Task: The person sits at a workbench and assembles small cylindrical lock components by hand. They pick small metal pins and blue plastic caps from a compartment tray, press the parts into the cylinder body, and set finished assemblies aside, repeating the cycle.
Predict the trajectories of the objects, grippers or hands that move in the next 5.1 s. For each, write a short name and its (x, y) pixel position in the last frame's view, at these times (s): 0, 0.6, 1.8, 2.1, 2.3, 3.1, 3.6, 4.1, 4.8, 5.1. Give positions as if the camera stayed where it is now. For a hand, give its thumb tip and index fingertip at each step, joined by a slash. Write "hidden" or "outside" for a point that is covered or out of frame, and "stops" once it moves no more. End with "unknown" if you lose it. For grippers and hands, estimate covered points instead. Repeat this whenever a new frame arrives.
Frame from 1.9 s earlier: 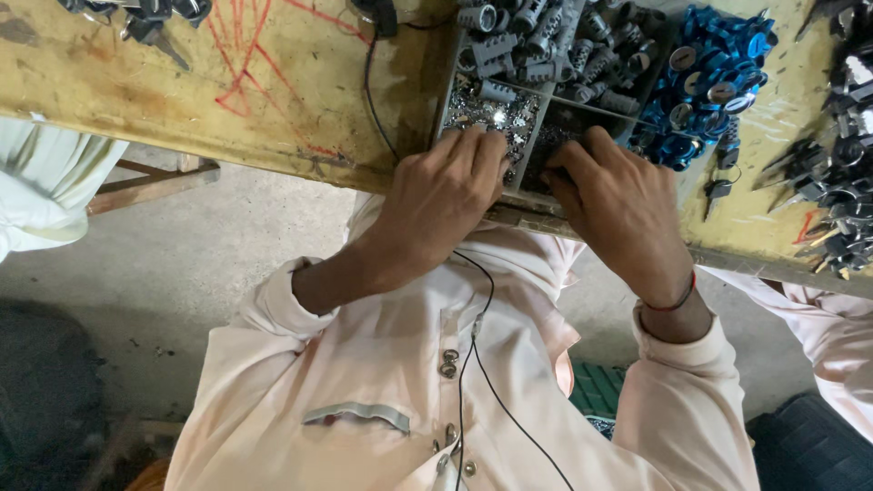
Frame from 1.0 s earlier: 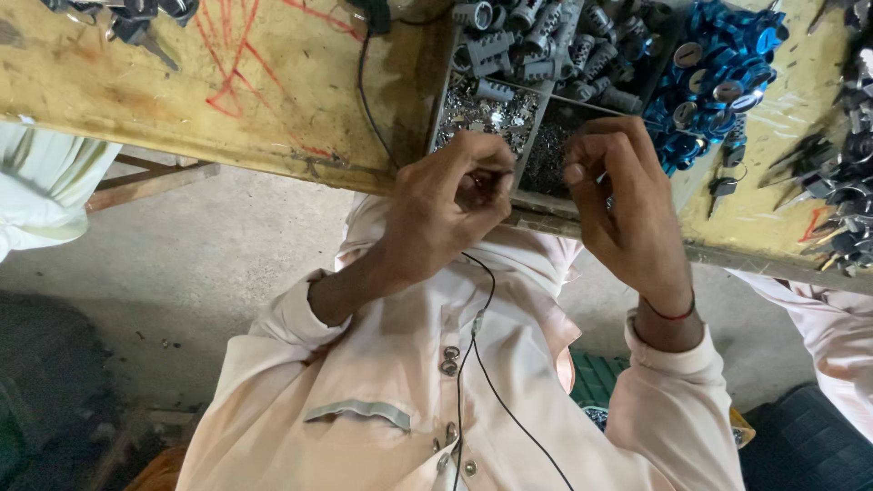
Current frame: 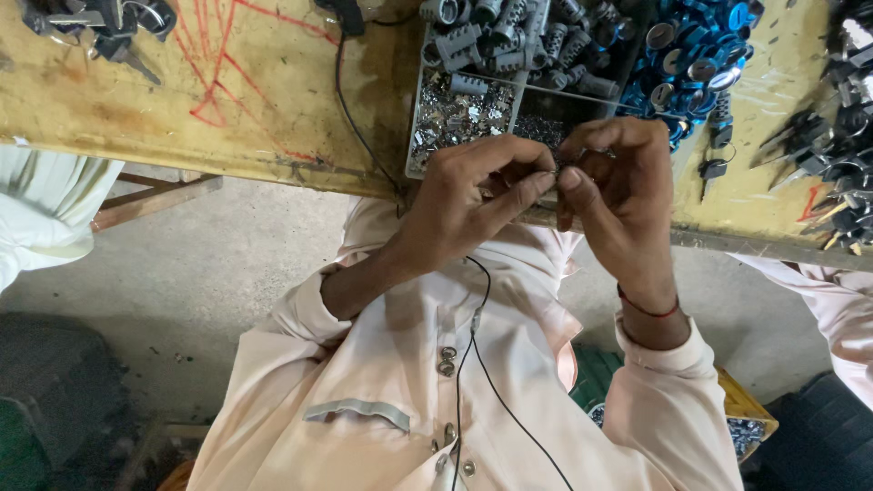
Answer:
grey lock cylinder: hidden hidden hidden hidden hidden hidden (571, 201) (551, 199) hidden hidden
tiny metal lock plate: (557, 172) hidden (560, 198) (560, 197) (557, 199) (541, 179) hidden hidden hidden hidden
left hand: (543, 185)/(544, 169) (545, 171)/(542, 157) (541, 202)/(552, 190) (537, 198)/(551, 184) (539, 201)/(552, 187) (529, 182)/(538, 179) (546, 202)/(542, 200) (542, 197)/(526, 196) (548, 191)/(545, 178) (554, 190)/(553, 175)
right hand: (575, 177)/(596, 153) (619, 179)/(637, 180) (575, 208)/(581, 202) (564, 208)/(578, 196) (563, 209)/(575, 200) (589, 41)/(607, 23) (572, 204)/(573, 178) (575, 193)/(565, 177) (634, 89)/(648, 65) (634, 62)/(652, 40)

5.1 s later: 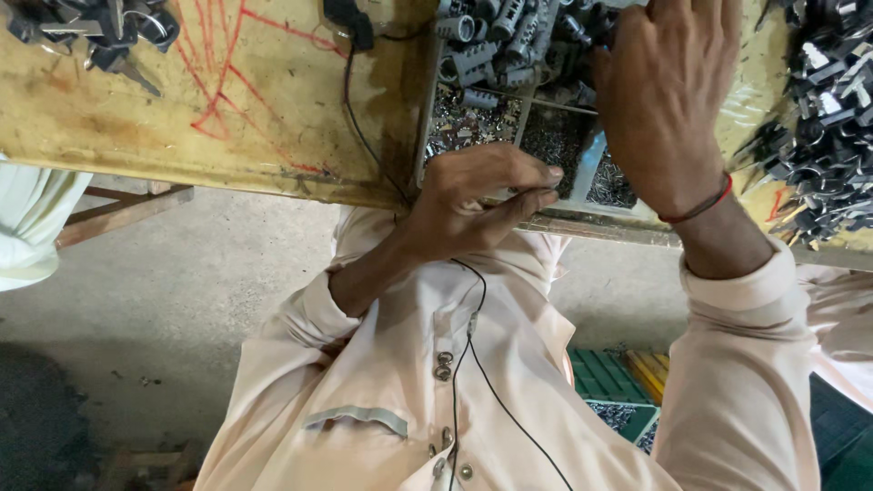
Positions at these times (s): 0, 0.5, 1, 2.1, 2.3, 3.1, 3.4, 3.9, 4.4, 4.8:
black key pair with attached lock cylinder: (698, 160) (698, 160) (698, 160) (698, 160) (698, 160) (692, 156) (691, 153) (656, 206) (596, 196) (608, 213)
grey lock cylinder: hidden hidden (546, 201) (553, 209) (552, 207) (549, 200) (548, 203) (572, 227) (559, 221) (575, 224)
blue lock cap: hidden (700, 152) (574, 205) (564, 210) (554, 211) (564, 203) (563, 205) (583, 227) (571, 223) (587, 226)
left hand: (549, 198)/(548, 183) (545, 206)/(548, 186) (531, 233)/(541, 210) (538, 228)/(536, 224) (540, 239)/(565, 217) (555, 213)/(567, 185) (556, 211)/(569, 183) (568, 236)/(595, 202) (564, 241)/(571, 204) (571, 250)/(575, 211)
right hand: (615, 76)/(632, 56) (699, 166)/(727, 168) (567, 223)/(583, 198) (574, 205)/(571, 198) (563, 219)/(573, 184) (701, 170)/(712, 164) (678, 168)/(712, 165) (632, 213)/(682, 224) (572, 237)/(624, 210) (546, 247)/(637, 197)

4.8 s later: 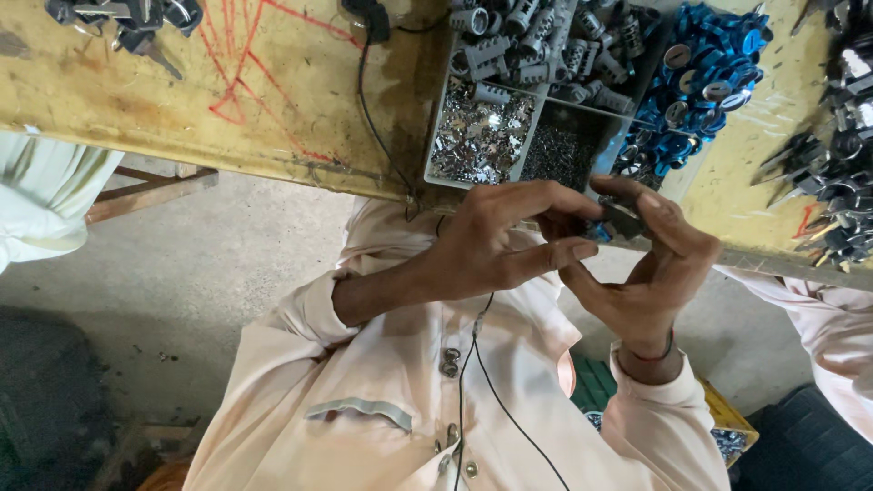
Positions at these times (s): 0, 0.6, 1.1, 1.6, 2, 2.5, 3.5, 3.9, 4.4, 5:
black key pair with attached lock cylinder: (621, 218) (625, 219) (625, 219) (614, 220) (657, 188) (656, 325) hidden hidden hidden hidden
grey lock cylinder: (588, 228) (591, 233) (589, 234) (581, 235) (618, 218) (644, 338) hidden hidden hidden hidden
blue lock cap: (600, 230) (604, 229) (603, 230) (594, 234) (639, 204) (641, 322) hidden hidden hidden hidden
left hand: (581, 254)/(588, 215) (585, 256)/(593, 212) (585, 258)/(591, 219) (581, 250)/(586, 214) (560, 221)/(560, 208) (545, 196)/(547, 191) (485, 168)/(481, 157) (481, 172)/(481, 158) (532, 193)/(539, 163) (551, 219)/(563, 200)
right hand: (557, 250)/(654, 204) (569, 245)/(654, 202) (565, 249)/(652, 200) (561, 246)/(641, 198) (589, 237)/(677, 171) (645, 367)/(610, 286) (547, 186)/(564, 175) (562, 168)/(571, 161) (580, 194)/(580, 195) (576, 208)/(577, 200)

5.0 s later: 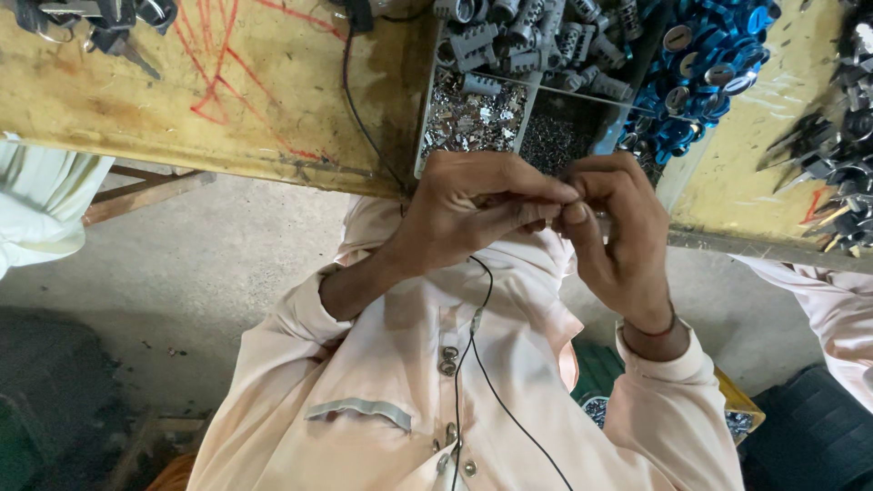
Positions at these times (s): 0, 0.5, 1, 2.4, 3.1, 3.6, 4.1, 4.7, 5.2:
grey lock cylinder: hidden hidden hidden hidden hidden hidden hidden (570, 205) (539, 181)
tiny metal lock plate: hidden (564, 212) (567, 203) (573, 224) (576, 236) (550, 240) hidden hidden hidden
left hand: (549, 210)/(560, 191) (553, 211)/(556, 197) (558, 207)/(559, 197) (555, 225)/(565, 214) (563, 238)/(568, 225) (546, 241)/(558, 229) (547, 197)/(547, 191) (529, 217)/(535, 213) (529, 194)/(520, 191)
right hand: (575, 198)/(576, 189) (590, 194)/(604, 174) (665, 176)/(668, 173) (577, 224)/(592, 221) (574, 239)/(587, 234) (550, 246)/(578, 224) (638, 15)/outside (555, 222)/(559, 184) (571, 209)/(554, 176)

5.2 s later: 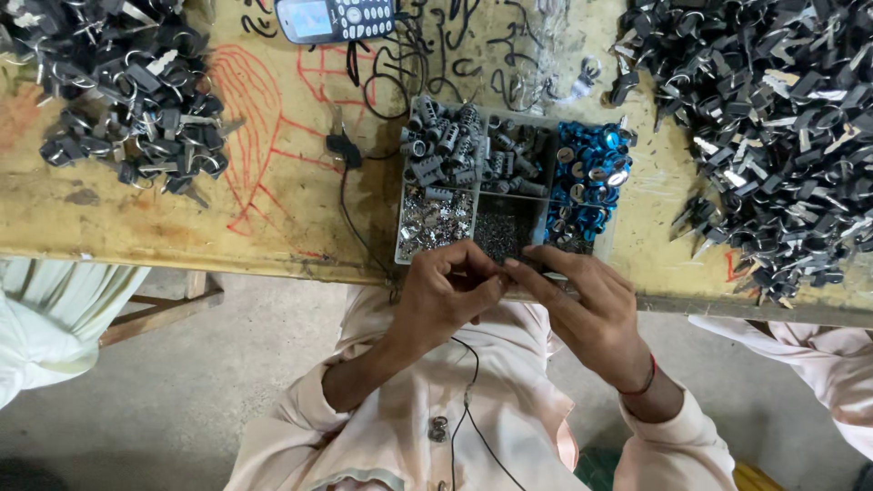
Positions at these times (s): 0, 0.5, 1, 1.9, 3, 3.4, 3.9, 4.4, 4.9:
grey lock cylinder: (507, 270) (522, 277) (524, 274) (526, 269) (515, 281) (510, 286) (503, 273) (507, 267) (511, 271)
blue lock cap: hidden hidden hidden (547, 263) (527, 289) (522, 289) (515, 275) (521, 270) (526, 273)
black key pair on ring: hidden hidden hidden hidden hidden hidden hidden (734, 228) (670, 266)
left hand: (502, 282)/(495, 281) (505, 279)/(501, 276) (516, 297)/(518, 273) (509, 295)/(525, 276) (514, 314)/(520, 297) (519, 298)/(525, 273) (509, 281)/(518, 258) (511, 279)/(522, 256) (524, 289)/(532, 260)
right hand: (538, 291)/(516, 262) (537, 283)/(528, 258) (513, 292)/(526, 263) (565, 261)/(554, 243) (538, 295)/(542, 259) (564, 287)/(563, 245) (732, 226)/(733, 204) (725, 238)/(732, 228) (800, 249)/(782, 244)

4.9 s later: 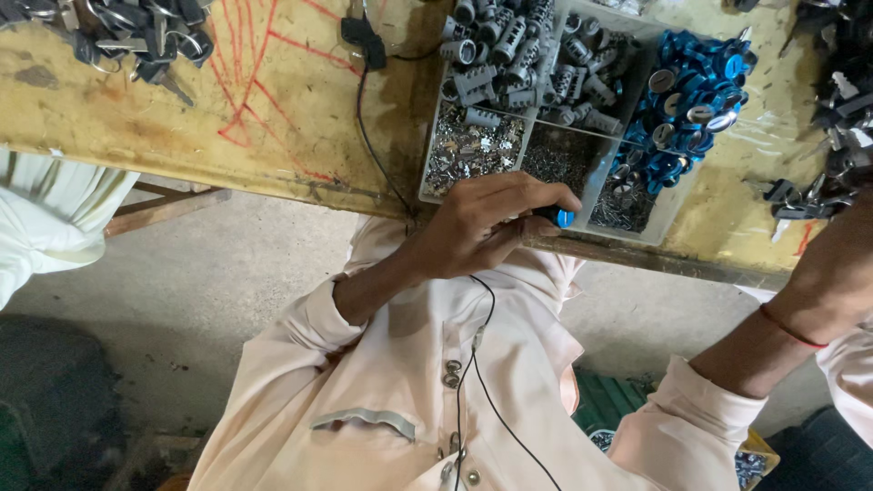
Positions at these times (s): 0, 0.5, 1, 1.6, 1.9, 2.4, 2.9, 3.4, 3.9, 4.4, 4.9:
grey lock cylinder: (548, 214) (642, 221) (727, 228) (723, 170) stops
blue lock cap: (565, 218) (574, 251) (741, 245) (720, 183) stops
black key pair on ring: (726, 219) (624, 265) (726, 260) (717, 204) (717, 204) (717, 204) (717, 204) (717, 204) (717, 204) (717, 204) hidden
left hand: (556, 231)/(573, 201) (560, 262)/(577, 233) (583, 275)/(599, 204) (469, 181)/(473, 174) (468, 185)/(470, 180) (485, 188)/(491, 155) (543, 217)/(552, 198) (549, 240)/(565, 223) (557, 254)/(564, 238) (549, 232)/(553, 218) (562, 242)/(565, 222)
right hand: outside/(856, 202) (619, 257)/(621, 237) (753, 247)/(774, 204) (549, 198)/(561, 186) (561, 195)/(568, 192) (582, 195)/(580, 187) (583, 217)/(584, 207) (574, 234)/(573, 230) (569, 247)/(597, 209) (636, 209)/(650, 210) (652, 206)/(658, 212)

